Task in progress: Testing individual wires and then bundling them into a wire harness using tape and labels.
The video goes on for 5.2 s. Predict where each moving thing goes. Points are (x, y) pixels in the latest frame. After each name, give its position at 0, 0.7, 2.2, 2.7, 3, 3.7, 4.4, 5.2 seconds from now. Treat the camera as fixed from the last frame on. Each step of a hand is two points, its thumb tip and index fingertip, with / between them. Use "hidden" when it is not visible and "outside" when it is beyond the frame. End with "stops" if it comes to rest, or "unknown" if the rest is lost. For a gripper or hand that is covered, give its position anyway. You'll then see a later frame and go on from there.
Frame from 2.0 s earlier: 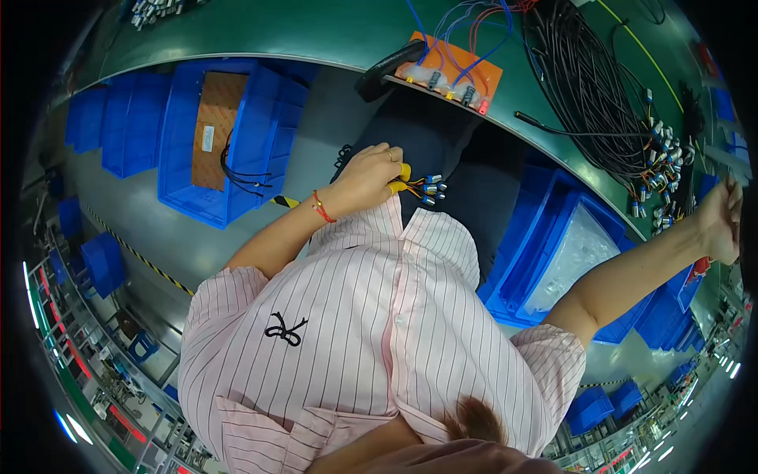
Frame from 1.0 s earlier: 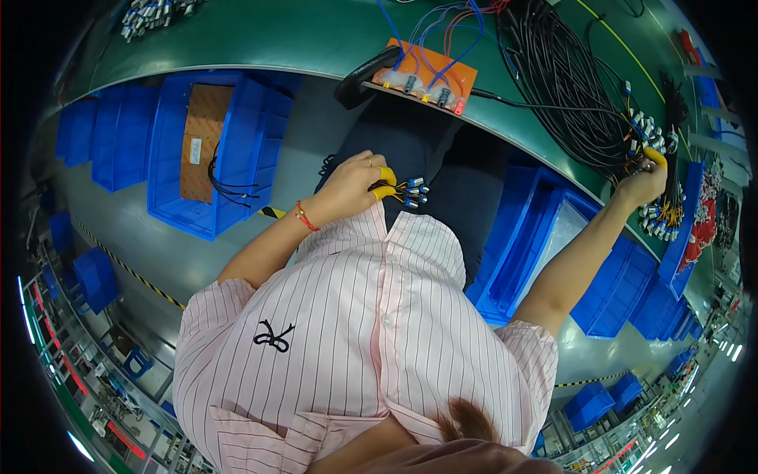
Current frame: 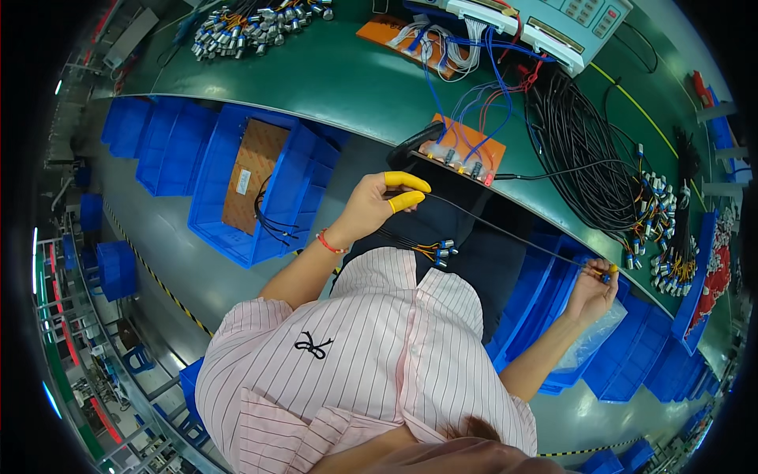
black cable with metal connector: (491, 225) (456, 263) (456, 269) (457, 264) (469, 289) (585, 238) hidden hidden
black cable with metal connector: hidden hidden hidden hidden hidden hidden (399, 237) (459, 227)
left hand: (417, 191)/(428, 185) (436, 190)/(454, 194) (447, 175)/(460, 179) (454, 175)/(465, 191) (468, 231)/(469, 250) (525, 234)/(534, 216) (438, 236)/(444, 229) (419, 224)/(428, 216)
right hand: (616, 274)/(613, 267) (559, 261)/(549, 256) (548, 252)/(538, 240) (557, 260)/(549, 257) (589, 280)/(583, 280) (681, 233)/(679, 214) (617, 221)/(626, 201) (596, 271)/(585, 263)

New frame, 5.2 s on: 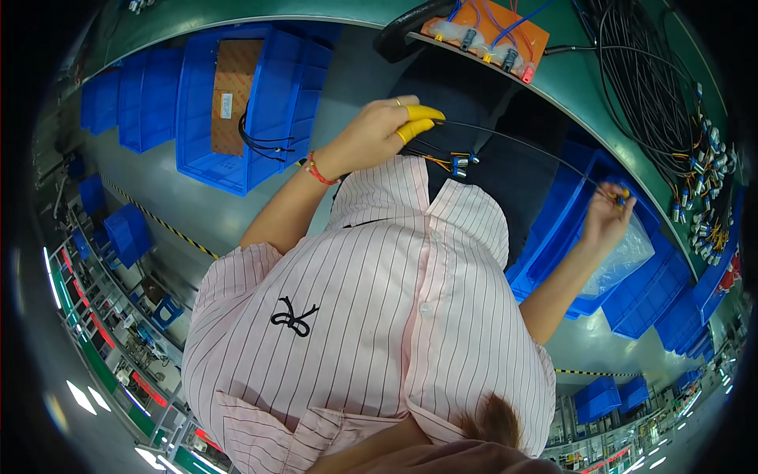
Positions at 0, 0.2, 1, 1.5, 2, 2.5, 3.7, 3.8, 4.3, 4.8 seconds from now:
black cable with metal connector: (480, 128) (507, 142) (485, 157) (493, 166) (492, 187) (494, 166) (492, 168) (494, 171) (533, 187) (627, 163)
left hand: (428, 126)/(440, 115) (426, 102)/(438, 92) (473, 85)/(483, 83) (473, 77)/(491, 75) (470, 69)/(497, 71) (453, 68)/(481, 75) (476, 63)/(494, 79) (475, 64)/(493, 77) (494, 145)/(500, 161) (566, 77)/(585, 51)
right hand: (636, 204)/(625, 192) (638, 221)/(632, 210) (605, 191)/(599, 179) (600, 186)/(592, 166) (598, 183)/(589, 165) (598, 183)/(590, 164) (598, 188)/(593, 180) (603, 192)/(598, 183) (658, 253)/(654, 243) (719, 243)/(721, 231)

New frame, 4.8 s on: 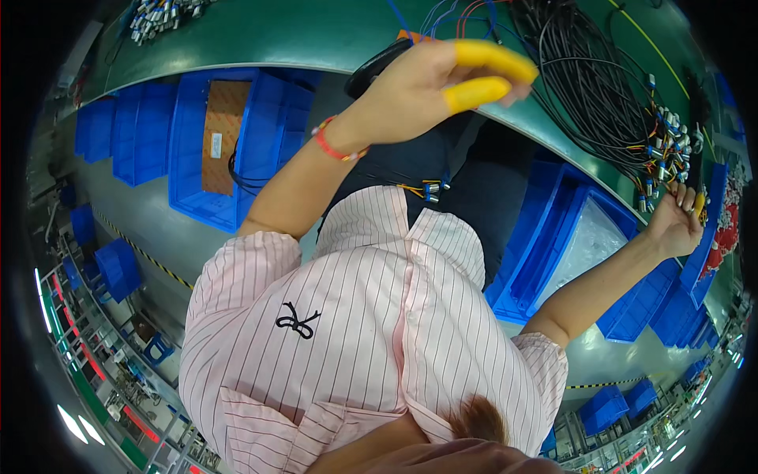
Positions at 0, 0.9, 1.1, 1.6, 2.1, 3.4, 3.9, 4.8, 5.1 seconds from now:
black cable with metal connector: hidden (362, 174) (366, 168) (467, 150) (446, 211) (444, 216) (442, 224) (528, 210) (593, 146)
left hand: (500, 98)/(517, 72) (426, 184)/(431, 175) (429, 176)/(436, 168) (404, 140)/(413, 119) (420, 123)/(441, 124) (427, 114)/(443, 111) (429, 101)/(448, 105) (520, 95)/(538, 108) (538, 98)/(550, 48)
right hand: (693, 221)/(693, 209) (503, 168)/(506, 138) (470, 189)/(473, 168) (617, 229)/(614, 217) (564, 206)/(556, 203) (551, 193)/(541, 186) (543, 191)/(533, 184) (650, 256)/(648, 244) (694, 235)/(696, 214)

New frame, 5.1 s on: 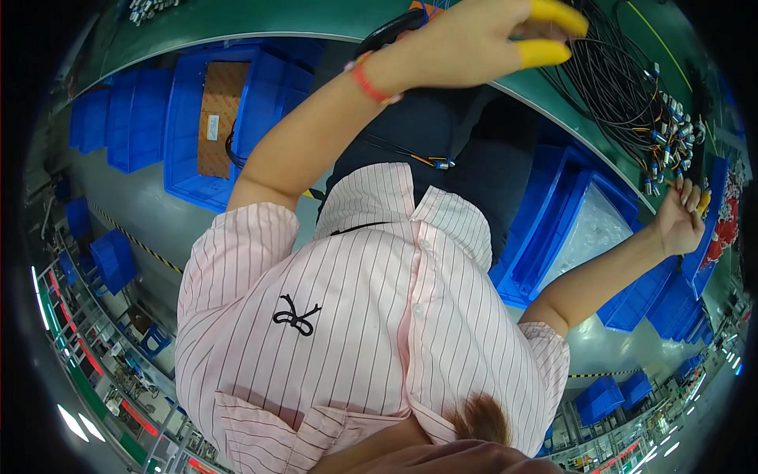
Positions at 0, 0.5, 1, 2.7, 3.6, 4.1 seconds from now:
black cable with metal connector: hidden (366, 145) (368, 141) (438, 175) (443, 181) (470, 190)
left hand: (554, 69)/(564, 24) (409, 161)/(414, 155) (422, 152)/(427, 145) (439, 87)/(448, 83) (443, 67)/(464, 84) (481, 137)/(487, 157)
right hand: (697, 220)/(699, 199) (693, 115)/(696, 109) (459, 161)/(453, 149) (561, 168)/(551, 159) (564, 176)/(558, 172) (609, 208)/(604, 205)

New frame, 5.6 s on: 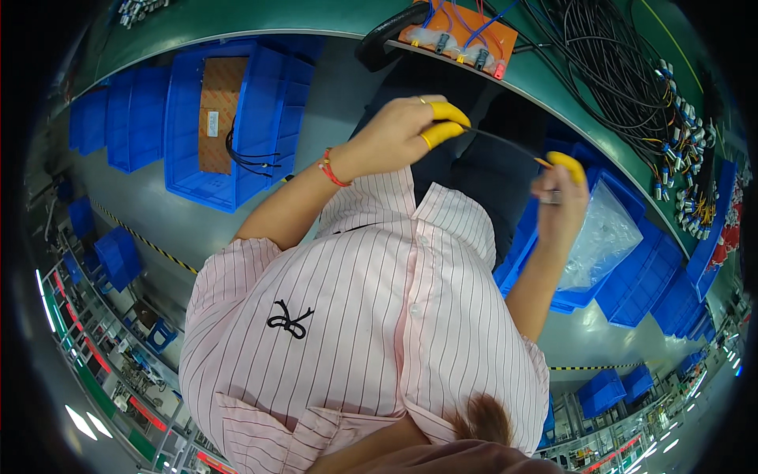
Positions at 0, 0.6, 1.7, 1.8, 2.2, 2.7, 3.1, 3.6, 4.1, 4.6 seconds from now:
black cable with metal connector: (444, 122) (506, 165) (471, 175) (471, 184) (467, 185) (471, 191) (490, 189) (606, 117) (616, 133) (612, 130)
left hand: (452, 132)/(460, 123) (433, 84)/(459, 81) (450, 85)/(463, 81) (447, 81)/(463, 80) (447, 72)/(464, 74) (444, 69)/(461, 76) (449, 65)/(461, 86) (533, 41)/(544, 40) (552, 108)/(591, 64) (556, 99)/(585, 64)
right hand: (562, 166)/(552, 154) (623, 219)/(621, 205) (590, 182)/(580, 160) (589, 181)/(578, 158) (590, 176)/(581, 152) (590, 176)/(585, 172) (611, 182)/(606, 179) (688, 188)/(685, 171) (696, 173)/(694, 160) (693, 155)/(689, 144)

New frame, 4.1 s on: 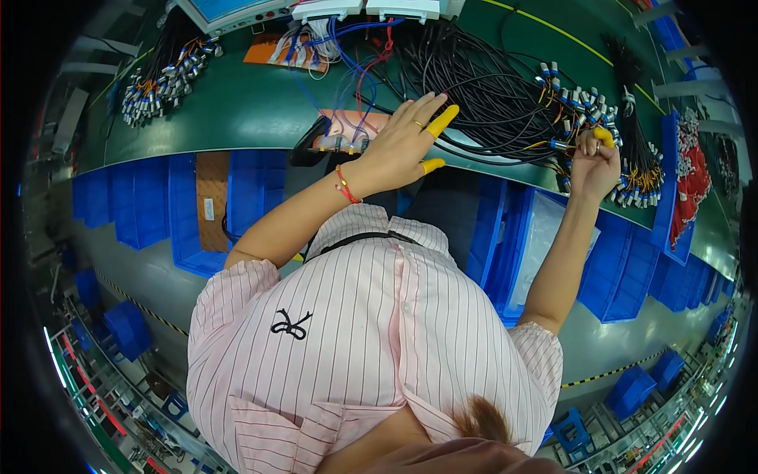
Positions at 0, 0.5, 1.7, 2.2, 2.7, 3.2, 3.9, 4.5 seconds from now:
large bundle of black cables: (491, 97) (491, 97) (498, 109) (485, 106) (497, 101) (555, 70) (664, 114) (616, 63)
left hand: (436, 157)/(453, 110) (440, 148)/(452, 110) (455, 116)/(459, 94) (459, 115)/(465, 91) (420, 103)/(411, 63) (405, 100)/(392, 73) (472, 121)/(473, 81) (655, 80)/(658, 61)
right hand: (604, 146)/(597, 135) (598, 131)/(590, 124) (467, 74)/(492, 47) (479, 127)/(494, 104) (493, 114)/(503, 95) (549, 92)/(568, 66) (699, 89)/(707, 87) (584, 54)/(600, 25)

